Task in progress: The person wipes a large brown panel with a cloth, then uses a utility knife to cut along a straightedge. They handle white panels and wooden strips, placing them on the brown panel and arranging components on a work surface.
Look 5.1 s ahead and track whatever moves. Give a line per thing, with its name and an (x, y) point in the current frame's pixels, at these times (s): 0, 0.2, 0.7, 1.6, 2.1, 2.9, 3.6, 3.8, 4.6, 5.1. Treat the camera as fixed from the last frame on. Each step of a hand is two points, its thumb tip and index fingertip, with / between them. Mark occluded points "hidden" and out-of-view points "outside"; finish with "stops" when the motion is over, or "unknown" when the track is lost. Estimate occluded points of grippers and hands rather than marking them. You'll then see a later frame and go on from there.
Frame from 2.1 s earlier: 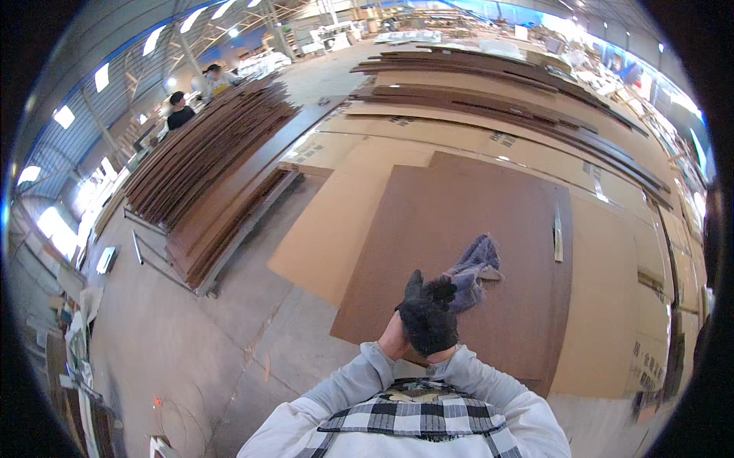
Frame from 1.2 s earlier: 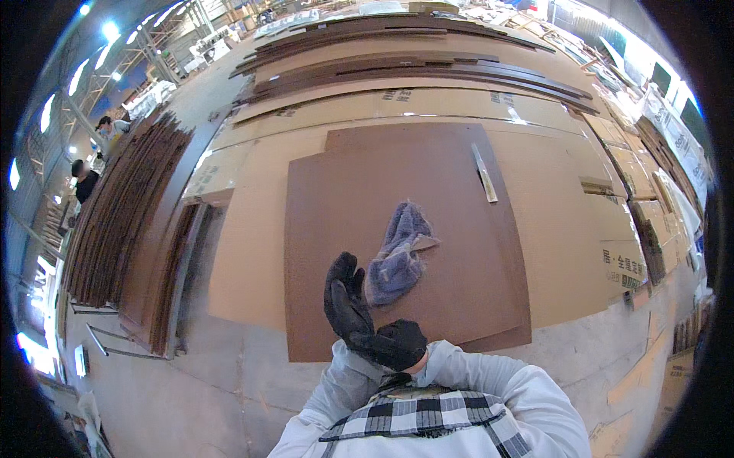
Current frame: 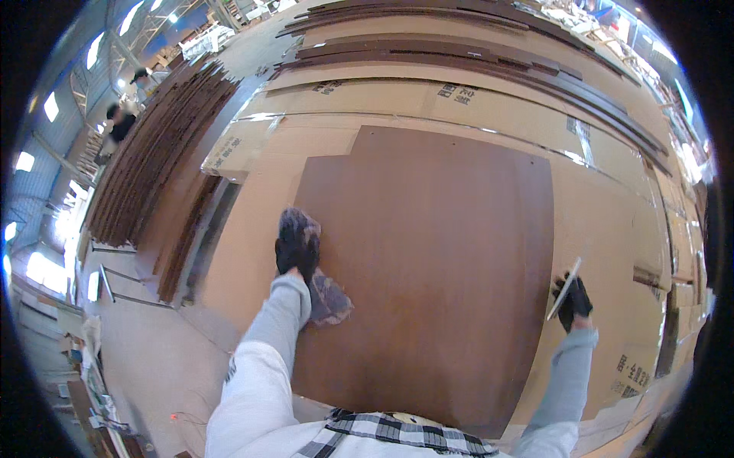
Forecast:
purple cloth: (319, 281) (326, 232) (366, 207) (491, 294) (450, 249) (408, 389) (273, 294) (284, 308) (295, 374) (263, 354)
utility knife: (564, 289) (589, 319) (579, 325) (585, 317) (585, 318) (541, 430) (519, 403) (526, 403) (536, 393) (502, 422)
large brown panel: (419, 275) (419, 275) (419, 275) (419, 275) (419, 275) (419, 275) (396, 299) (424, 294) (437, 268) (408, 290)
left hand: (314, 236)/(298, 218) (331, 194)/(324, 176) (382, 182)/(385, 168) (509, 316)/(523, 309) (468, 223)/(469, 208) (397, 414)/(414, 407) (306, 278)/(311, 260) (312, 308)/(322, 294) (324, 392)/(325, 376) (272, 357)/(265, 341)
right hand: (575, 280)/(569, 269) (591, 319)/(591, 306) (585, 323)/(581, 325) (577, 325)/(570, 328) (575, 317)/(567, 320) (550, 418)/(555, 406) (525, 391)/(530, 385) (530, 392)/(534, 387) (540, 380)/(548, 383) (500, 414)/(500, 419)

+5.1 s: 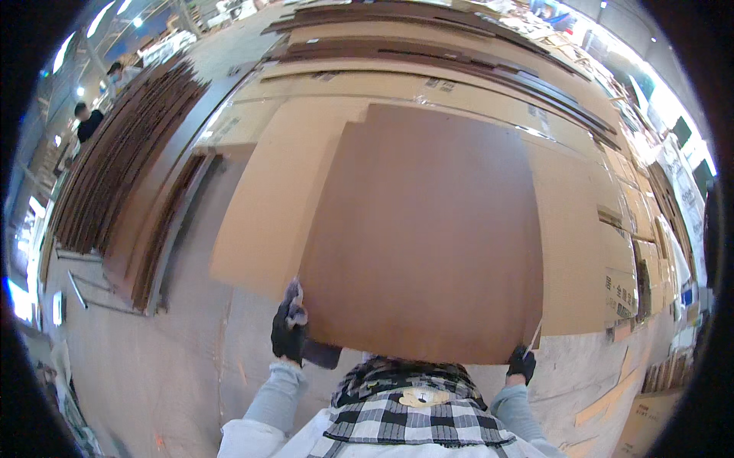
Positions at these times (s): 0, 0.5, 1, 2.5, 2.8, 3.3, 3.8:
purple cloth: (298, 311) (311, 301) (318, 326) (336, 309) (330, 313) (344, 370) hidden
utility knife: (533, 338) (539, 334) (538, 354) hidden (532, 300) (429, 274) (435, 263)
large brown panel: (427, 235) (434, 227) (438, 237) (444, 218) (441, 216) stops
left hand: (300, 321)/(288, 307) (331, 312)/(313, 294) (347, 345)/(327, 313) (346, 331)/(337, 305) (334, 338)/(328, 317) (355, 378)/(345, 365) (410, 438)/(399, 430)
right hand: (521, 345)/(522, 352) (533, 329)/(535, 335) (533, 349)/(536, 351) (559, 321)/(558, 319) (530, 298)/(524, 296) (415, 277)/(413, 281) (412, 271)/(409, 273)

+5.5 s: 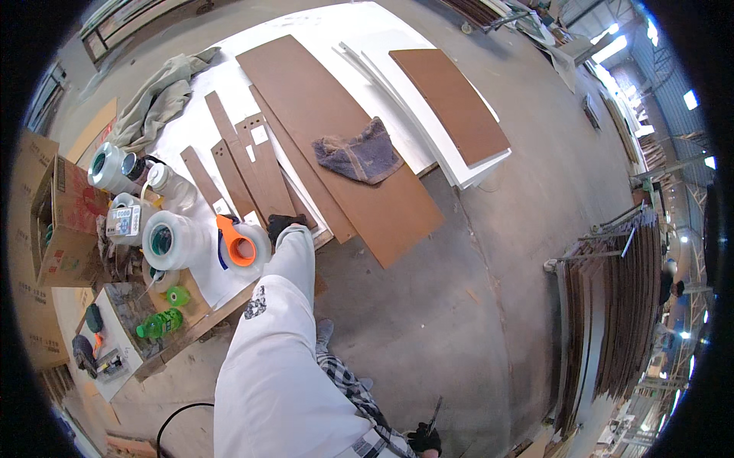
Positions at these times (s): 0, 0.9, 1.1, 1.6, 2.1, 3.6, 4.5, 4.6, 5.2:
utility knife: (434, 419) hidden hidden hidden outside outside outside outside outside
wooden strip with white label: (267, 172) (485, 377) (497, 389) (471, 409) outside outside outside outside outside
left hand: (301, 216)/(282, 215) (403, 427)/(407, 401) (411, 435)/(420, 415) (403, 422)/(408, 404) outside outside outside stops
right hand: (419, 427)/(417, 425) (462, 394)/(454, 375) (464, 411)/(458, 388) outside outside outside outside outside outside

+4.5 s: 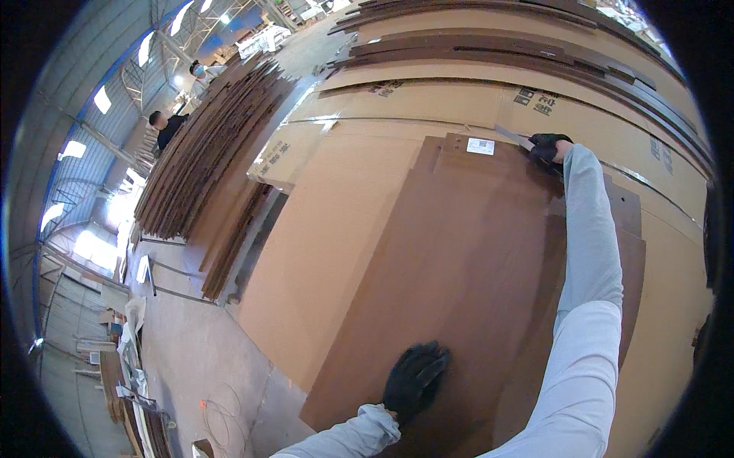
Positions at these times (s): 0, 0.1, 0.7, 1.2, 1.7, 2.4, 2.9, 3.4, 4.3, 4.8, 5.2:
utility knife: (518, 140) (524, 138) (499, 133) (497, 134) (423, 260) (454, 331) (478, 317) (472, 321) stops
wooden strip with white label: (522, 160) (524, 161) (508, 157) (500, 153) (511, 152) stops
left hand: (436, 375)/(447, 357) (439, 375)/(449, 358) (442, 373)/(451, 357) (443, 369)/(452, 356) (445, 362)/(451, 348) (305, 372)/(296, 347) (381, 350)/(375, 329) (379, 345)/(371, 326) stops
right hand: (529, 159)/(531, 152) (525, 157)/(533, 147) (504, 150)/(511, 143) (503, 149)/(511, 141) (442, 270)/(434, 247) (444, 329)/(433, 318) (473, 307)/(463, 292) (463, 314)/(455, 299) stops

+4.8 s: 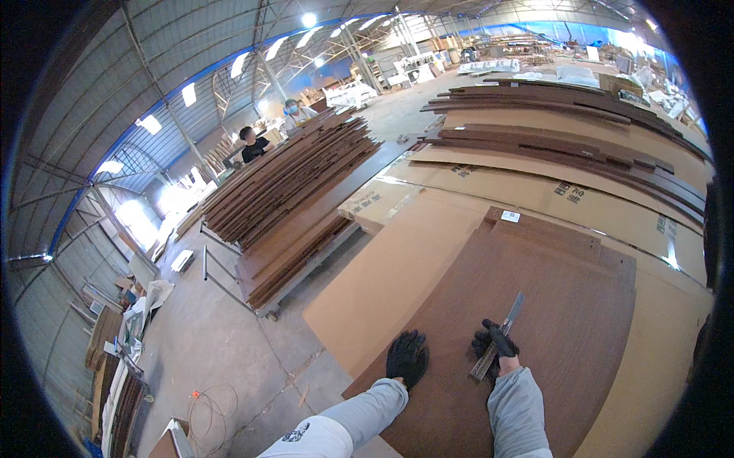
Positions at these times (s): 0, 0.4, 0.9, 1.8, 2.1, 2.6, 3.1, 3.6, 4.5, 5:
utility knife: (498, 337) (498, 337) (496, 338) (495, 338) (495, 338) (494, 339) (495, 338) (498, 337) (485, 303) (484, 305)
left hand: (424, 349)/(421, 336) (425, 350)/(422, 337) (425, 350)/(422, 336) (424, 349)/(421, 336) (424, 349)/(421, 336) (424, 350)/(421, 337) (425, 350)/(422, 336) (452, 392)/(465, 385) (472, 448)/(493, 439) (441, 365)/(439, 351)
right hand: (494, 327)/(487, 322) (495, 329)/(488, 323) (492, 331)/(485, 325) (490, 331)/(483, 326) (489, 332)/(483, 326) (491, 330)/(483, 325) (492, 329)/(484, 324) (489, 325)/(481, 322) (479, 294)/(473, 293) (483, 291)/(471, 291)

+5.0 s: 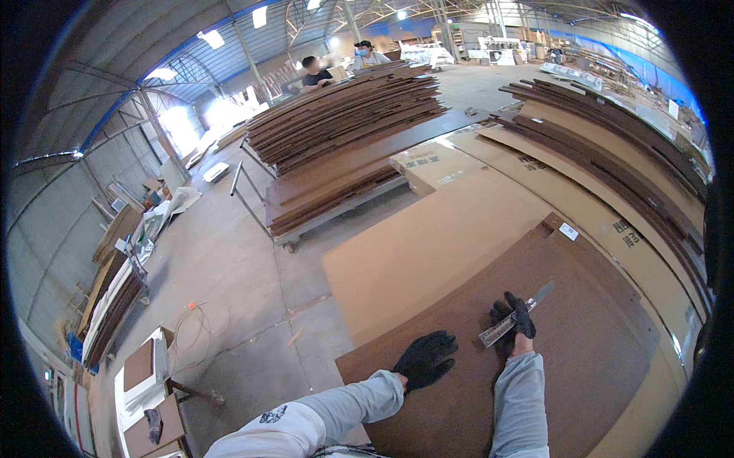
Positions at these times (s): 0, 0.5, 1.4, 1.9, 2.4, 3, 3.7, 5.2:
utility knife: (516, 315) (498, 317) (483, 324) (484, 325) (484, 323) (484, 323) (495, 316) (489, 317)
left hand: (450, 361)/(454, 345) (453, 359)/(454, 337) (450, 361)/(453, 351) (448, 362)/(452, 349) (448, 360)/(453, 346) (447, 359)/(453, 347) (252, 212)/(244, 202) (461, 344)/(460, 326)
right hand: (522, 300)/(508, 294) (493, 309)/(474, 308) (462, 333)/(459, 327) (465, 333)/(463, 325) (463, 333)/(460, 325) (464, 330)/(460, 324) (485, 315)/(471, 320) (469, 321)/(465, 317)

